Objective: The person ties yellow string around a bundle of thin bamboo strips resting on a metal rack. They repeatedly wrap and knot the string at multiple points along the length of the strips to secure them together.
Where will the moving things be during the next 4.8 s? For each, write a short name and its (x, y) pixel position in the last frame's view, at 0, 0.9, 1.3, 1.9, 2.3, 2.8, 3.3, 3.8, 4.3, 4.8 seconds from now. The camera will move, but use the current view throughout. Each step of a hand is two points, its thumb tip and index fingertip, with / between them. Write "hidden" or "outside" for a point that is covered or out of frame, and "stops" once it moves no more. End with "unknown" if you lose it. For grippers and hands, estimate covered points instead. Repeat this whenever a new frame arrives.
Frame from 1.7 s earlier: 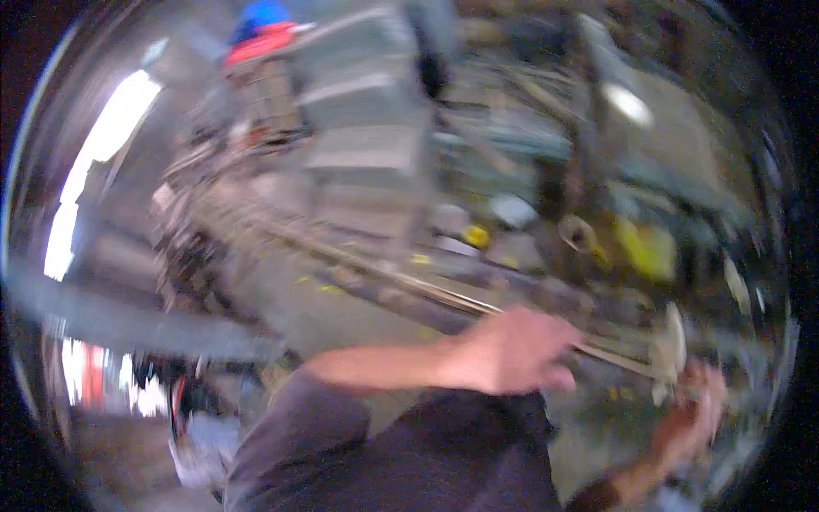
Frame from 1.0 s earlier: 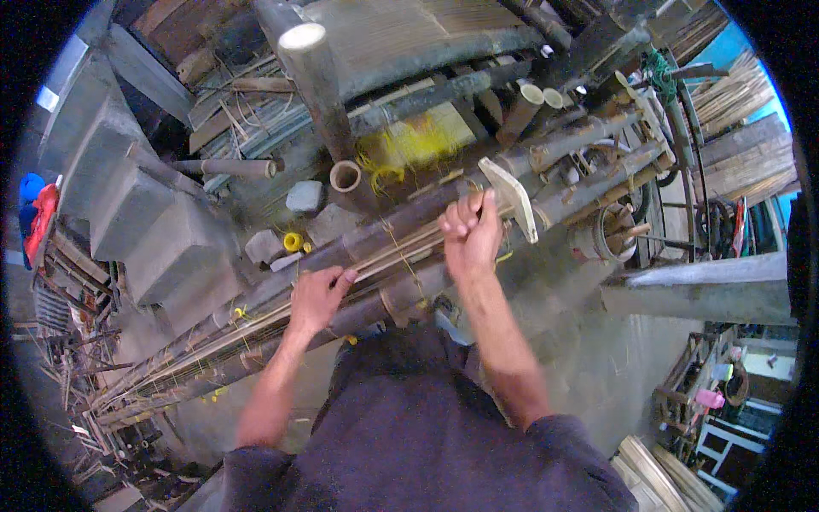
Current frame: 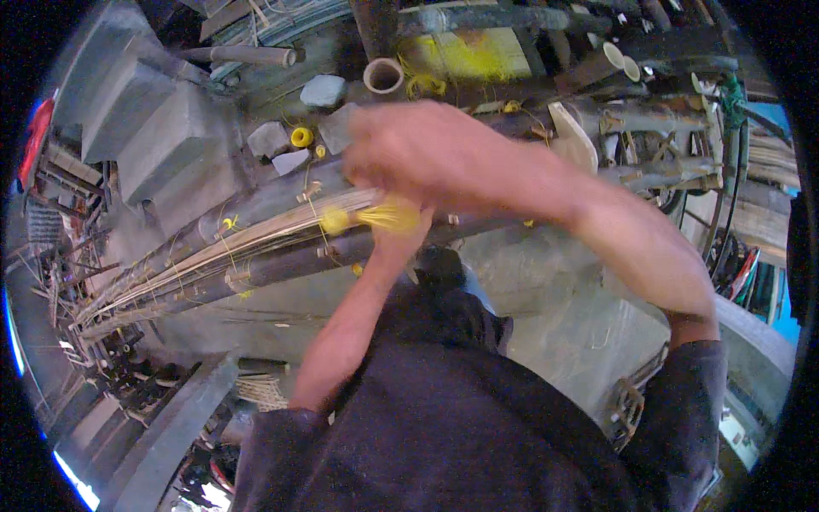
long pale bamboo strip: (262, 230) (249, 233) (249, 233) (352, 210) (319, 215) (319, 215) (219, 243) (227, 248) (206, 254) (206, 254)
yellow string bundle: (377, 218) (379, 85) hidden hidden hidden hidden hidden hidden hidden hidden
yellow string bundle: (527, 223) hidden hidden (473, 77) (567, 24) hidden hidden hidden hidden hidden
yellow string bundle: (512, 108) (512, 108) (512, 108) (466, 165) (475, 256) hidden hidden hidden hidden hidden
yellow string bundle: hidden hidden hidden hidden hidden (317, 272) (328, 259) (267, 143) (304, 101) hidden
yellow string bundle: hidden hidden hidden hidden hidden hidden (304, 158) (262, 221) (312, 305) (335, 273)
left hand: (436, 193)/(430, 183) (420, 92)/(416, 101) (509, 132)/(500, 126) (532, 177)/(523, 171) (551, 75)/(551, 95) (384, 59)/(370, 59) (336, 225)/(332, 214) (325, 218)/(320, 215) (273, 78)/(295, 91) (218, 223)/(224, 209)
right hand: (373, 168)/(362, 159) (429, 269)/(430, 262) (522, 237)/(519, 228) (510, 76)/(499, 75) (498, 260)/(491, 246) (499, 319)/(493, 282) (322, 265)/(319, 262) (282, 171)/(290, 178) (326, 308)/(329, 300) (259, 306)/(259, 302)

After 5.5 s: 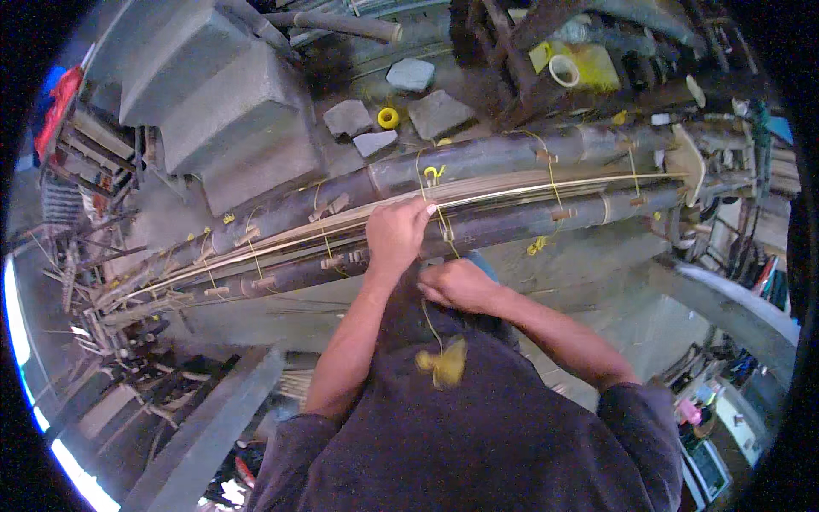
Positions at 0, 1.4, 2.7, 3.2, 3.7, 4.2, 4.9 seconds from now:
long pale bamboo strip: (326, 224) (317, 219) (274, 232) (269, 234) (277, 235) (277, 235) (263, 238)
yellow string bundle: hidden hidden (224, 321) (160, 179) (252, 168) (201, 226) hidden
yellow string bundle: hidden hidden hidden hidden hidden (260, 298) (195, 204)
left hand: (437, 203)/(428, 205) (346, 228)/(340, 229) (267, 260)/(271, 245) (266, 247)/(266, 243) (274, 182)/(272, 189) (172, 208)/(175, 201) (225, 262)/(224, 262)
right hand: (422, 291)/(434, 287) (330, 159)/(342, 141) (245, 299)/(244, 295) (217, 237)/(228, 241) (275, 323)/(272, 312) (258, 317)/(260, 307) (196, 232)/(207, 241)

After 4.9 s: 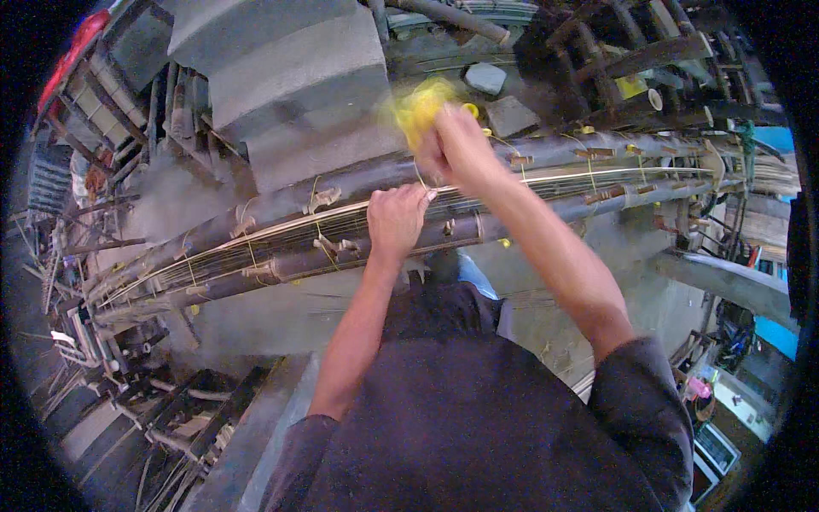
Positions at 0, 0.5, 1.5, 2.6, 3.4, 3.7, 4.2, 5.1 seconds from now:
long pale bamboo strip: (433, 191) (419, 199) (327, 210) (199, 251) (326, 210) (326, 210) (299, 213) (401, 189)
yellow string bundle: hidden hidden hidden (173, 277) (238, 158) hidden hidden hidden
yellow string bundle: hidden hidden hidden hidden hidden hidden (130, 272) (219, 178)
left hand: (430, 200)/(420, 202) (431, 116)/(432, 131) (324, 216)/(320, 217) (256, 229)/(258, 217) (254, 158)/(256, 178) (200, 159)/(205, 155) (204, 250)/(204, 242) (201, 187)/(207, 189)
right hand: (412, 146)/(419, 164) (414, 294)/(400, 276) (275, 218)/(284, 223) (160, 258)/(161, 244) (276, 237)/(270, 230) (249, 353)/(248, 333) (142, 284)/(140, 277) (200, 329)/(193, 319)

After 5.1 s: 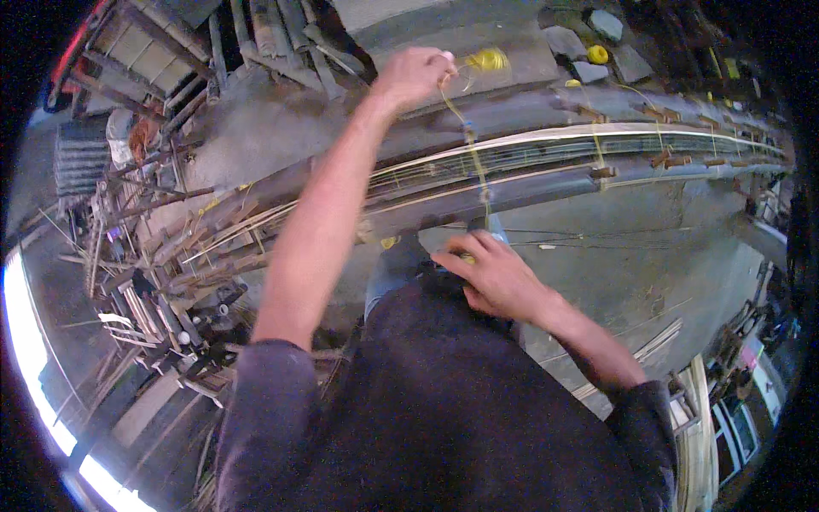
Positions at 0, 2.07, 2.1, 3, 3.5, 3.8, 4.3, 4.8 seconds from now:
long pale bamboo strip: (550, 133) (550, 133) (550, 133) (550, 133) (512, 116) (503, 129) stops
yellow string bundle: hidden hidden hidden (305, 261) (279, 210) (263, 171) (234, 170) (130, 275)
yellow string bundle: hidden hidden hidden hidden (239, 166) (286, 383) (304, 265) hidden
left hand: (451, 65)/(442, 74) (241, 208)/(255, 199) (244, 214)/(258, 205) (241, 233)/(251, 215) (266, 209)/(270, 202) (259, 221)/(268, 219) (217, 165)/(232, 149) (113, 390)/(121, 404)
right hand: (455, 274)/(443, 260) (366, 179)/(366, 168) (370, 180)/(369, 170) (296, 276)/(292, 267) (220, 148)/(237, 149) (272, 292)/(281, 289) (340, 263)/(351, 268) (335, 330)/(341, 324)

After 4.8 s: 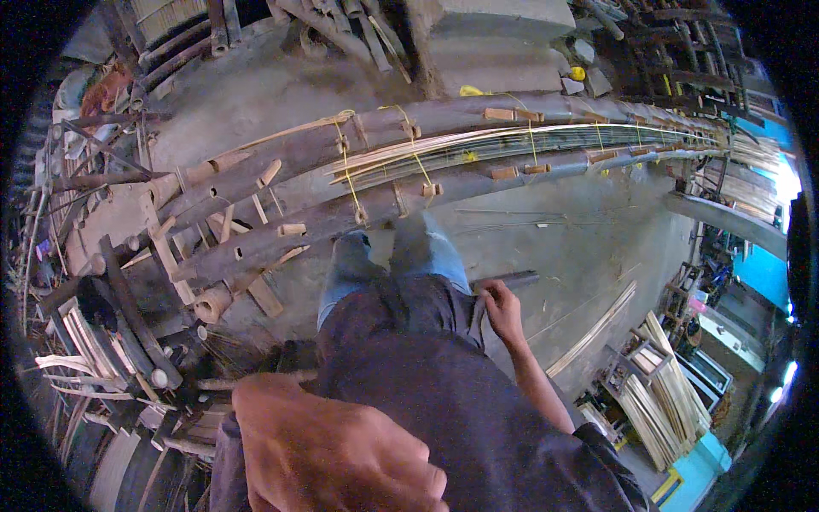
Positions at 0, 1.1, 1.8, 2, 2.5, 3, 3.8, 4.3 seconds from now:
long pale bamboo strip: (550, 128) (555, 134) (551, 135) (568, 126) (581, 134) (657, 126) stops
yellow string bundle: hidden hidden (362, 230) (369, 252) (327, 34) (317, 40) hidden hidden
yellow string bundle: hidden (360, 104) hidden hidden hidden (351, 301) hidden hidden
left hand: outside (416, 155)/(406, 158) (361, 87)/(339, 94) (360, 174)/(345, 178) (358, 163)/(349, 167) (339, 100)/(337, 118) (287, 108)/(288, 85) (646, 200)/(649, 181)
right hand: (484, 292)/(485, 285) (403, 259)/(411, 260) (362, 262)/(363, 248) (335, 210)/(341, 190) (358, 41)/(351, 57) (343, 289)/(343, 284) (478, 319)/(480, 315) (484, 241)/(480, 244)

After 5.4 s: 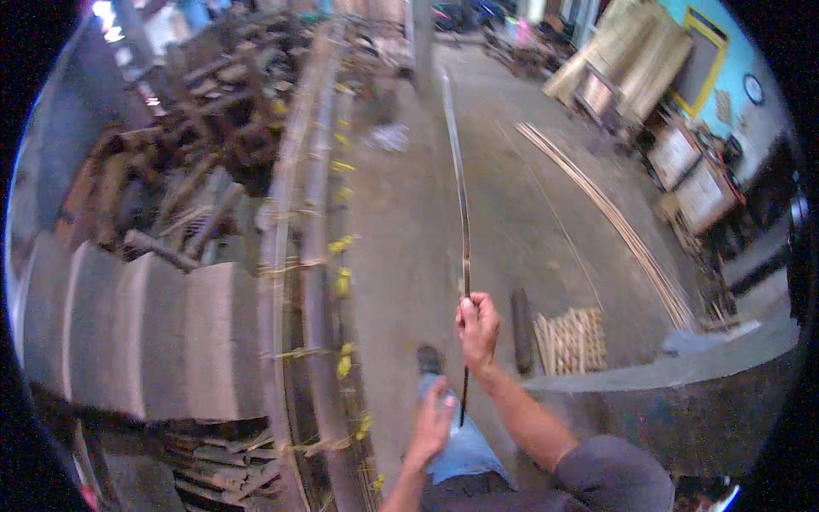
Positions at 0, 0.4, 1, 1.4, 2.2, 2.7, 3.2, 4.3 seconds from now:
long dark bamboo strip: (463, 211) (331, 279) (252, 338) (311, 226) (311, 226) (311, 226) (299, 86) (302, 77)
left hand: (448, 397)/(443, 385) (367, 482)/(374, 476) outside outside (356, 227)/(357, 225) (293, 74)/(295, 72) (302, 76)/(298, 80) (311, 74)/(309, 77)
right hand: (464, 300)/(462, 302) (350, 402)/(350, 404) (315, 449)/(315, 448) (493, 407)/(500, 412) (364, 174)/(367, 178) (457, 181)/(460, 187) (319, 71)/(317, 75) (347, 82)/(342, 86)

